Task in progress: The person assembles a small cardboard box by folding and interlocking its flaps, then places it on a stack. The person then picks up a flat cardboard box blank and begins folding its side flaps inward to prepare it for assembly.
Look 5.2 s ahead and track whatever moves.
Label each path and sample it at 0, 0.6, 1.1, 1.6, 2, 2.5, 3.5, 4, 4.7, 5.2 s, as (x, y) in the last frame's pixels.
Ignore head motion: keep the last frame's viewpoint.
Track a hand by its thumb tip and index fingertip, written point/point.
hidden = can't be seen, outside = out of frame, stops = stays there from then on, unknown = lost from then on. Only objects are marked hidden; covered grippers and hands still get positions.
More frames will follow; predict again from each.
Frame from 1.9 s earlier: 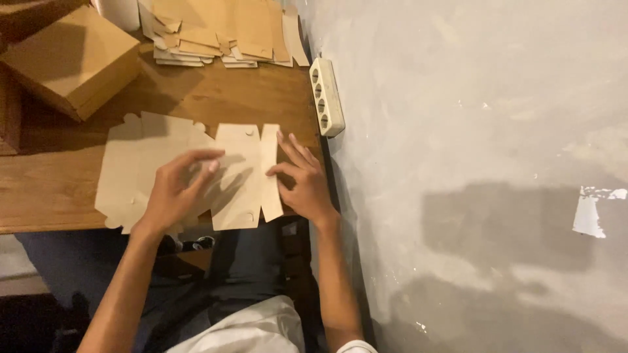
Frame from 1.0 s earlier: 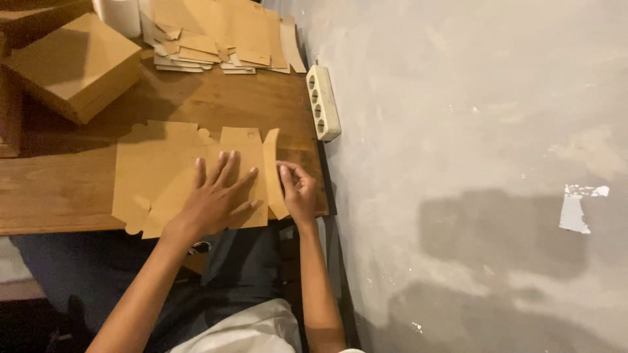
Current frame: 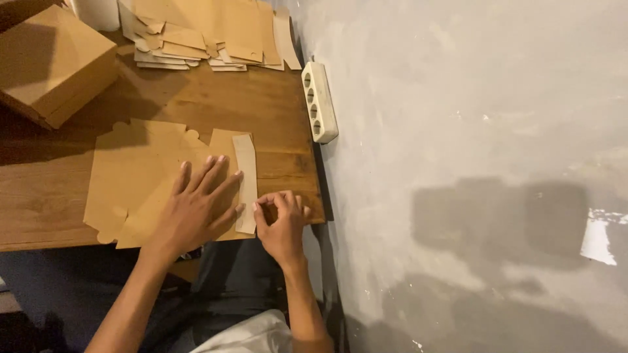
right hand: (254, 205)/(260, 206) (254, 156)/(261, 160) (254, 203)/(261, 209) (250, 173)/(260, 179) (252, 153)/(261, 156) (252, 201)/(260, 205) (252, 150)/(257, 153) (253, 188)/(257, 192) (254, 187)/(259, 194) (253, 150)/(259, 154)

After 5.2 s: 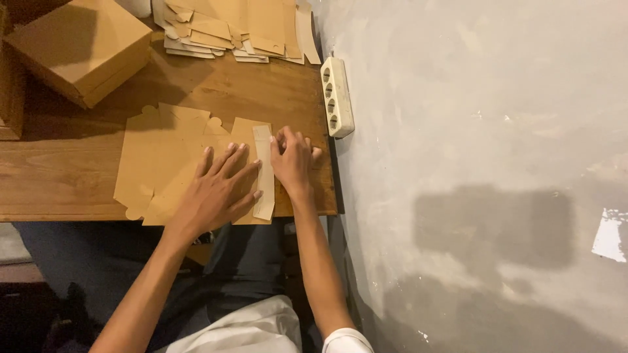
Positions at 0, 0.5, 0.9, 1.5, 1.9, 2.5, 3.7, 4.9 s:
flat die-cut cardboard box blank: (194, 165) (194, 165) (193, 166) (194, 165) (193, 164) (194, 166) (194, 167) (210, 158)
left hand: (257, 196)/(261, 167) (256, 197)/(261, 167) (256, 196)/(262, 167) (258, 197)/(262, 165) (257, 196)/(262, 166) (256, 196)/(261, 167) (259, 197)/(257, 163) (232, 236)/(225, 203)
right hand: (273, 140)/(277, 144) (273, 168)/(278, 173) (272, 194)/(276, 199) (271, 146)/(278, 149) (270, 156)/(276, 160) (267, 195)/(274, 203) (270, 173)/(278, 176) (302, 175)/(303, 182)

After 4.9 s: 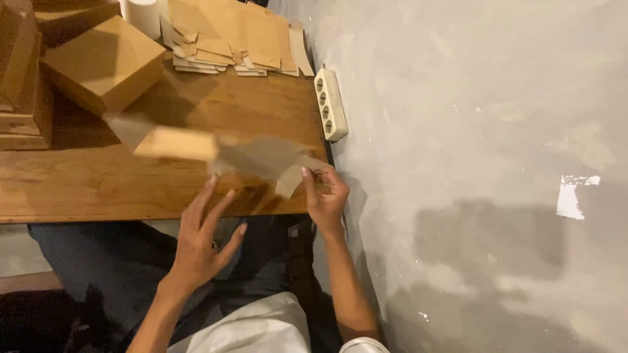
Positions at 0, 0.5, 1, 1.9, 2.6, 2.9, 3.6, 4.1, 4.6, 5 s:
flat die-cut cardboard box blank: (221, 155) (236, 147) (234, 152) (233, 152) (229, 146) stops
left hand: (243, 223)/(236, 192) (254, 217)/(247, 185) (231, 219)/(228, 202) (220, 230)/(225, 199) (264, 206)/(260, 183) (264, 205)/(262, 188) (264, 201)/(266, 185) (262, 204)/(265, 186) stops
right hand: (303, 168)/(303, 174) (281, 177)/(285, 173) (280, 195)/(282, 206) (298, 204)/(292, 199) (266, 192)/(269, 189) (265, 196)/(275, 167) (266, 183)/(269, 166) (266, 202)/(265, 176) (266, 183)/(269, 171) (264, 198)/(264, 174)

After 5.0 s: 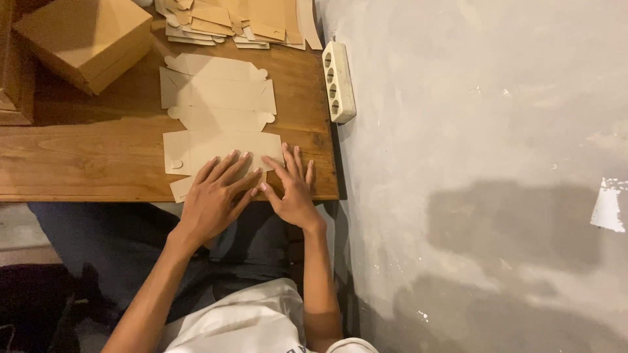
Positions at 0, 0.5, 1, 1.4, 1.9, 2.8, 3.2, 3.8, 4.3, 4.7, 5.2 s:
left hand: (255, 191)/(260, 173) (252, 193)/(250, 165) (253, 193)/(249, 173) (253, 192)/(248, 173) (253, 192)/(249, 173) (175, 197)/(148, 186) (195, 204)/(192, 186) (200, 189)/(194, 167) (197, 194)/(197, 162) (197, 176)/(194, 156) (197, 196)/(196, 161)
right hand: (260, 184)/(261, 158) (260, 170)/(271, 154) (261, 176)/(268, 155) (260, 182)/(269, 154) (263, 167)/(272, 161) (263, 172)/(269, 163) (255, 175)/(252, 174) (224, 170)/(246, 177) stops

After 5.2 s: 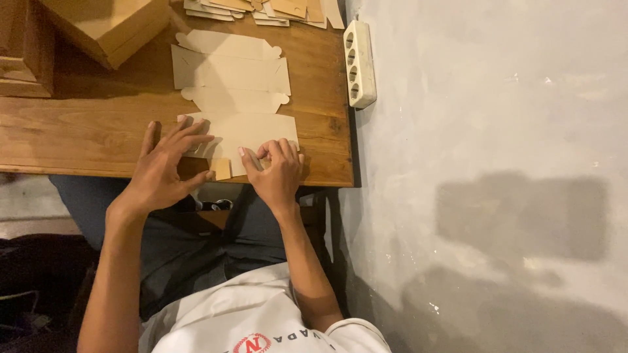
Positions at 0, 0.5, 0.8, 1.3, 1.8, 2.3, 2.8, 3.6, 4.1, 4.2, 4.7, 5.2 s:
left hand: (212, 175)/(212, 140) (212, 162)/(211, 138) (214, 176)/(214, 143) (213, 169)/(213, 143) (209, 162)/(210, 141) (208, 169)/(219, 152) (213, 165)/(207, 159) (267, 162)/(253, 135) (265, 168)/(266, 144) (265, 168)/(265, 145) (264, 169)/(267, 150) (264, 170)/(266, 150)
right hand: (243, 151)/(260, 160) (241, 151)/(261, 160) (241, 151)/(261, 160) (241, 150)/(261, 159) (247, 156)/(262, 159) (297, 168)/(273, 159) (289, 153)/(288, 146) (276, 149)/(275, 145) (272, 146)/(283, 128) (274, 142)/(288, 123) (275, 144)/(286, 122) (274, 153)/(284, 128)

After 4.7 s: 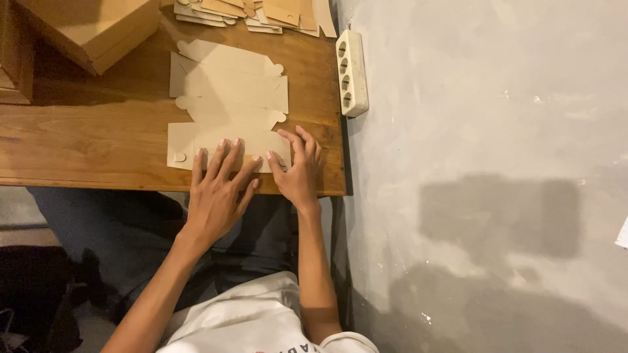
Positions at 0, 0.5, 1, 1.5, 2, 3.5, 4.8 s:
left hand: (258, 181)/(260, 161) (257, 182)/(260, 162) (257, 181)/(261, 161) (257, 182)/(260, 161) (257, 182)/(261, 161) (256, 183)/(260, 162) (321, 302)/(328, 264)
right hand: (268, 155)/(280, 133) (268, 164)/(277, 138) (266, 150)/(280, 135) (269, 171)/(278, 135) (266, 151)/(279, 135) (270, 172)/(275, 141) (270, 157)/(275, 148)

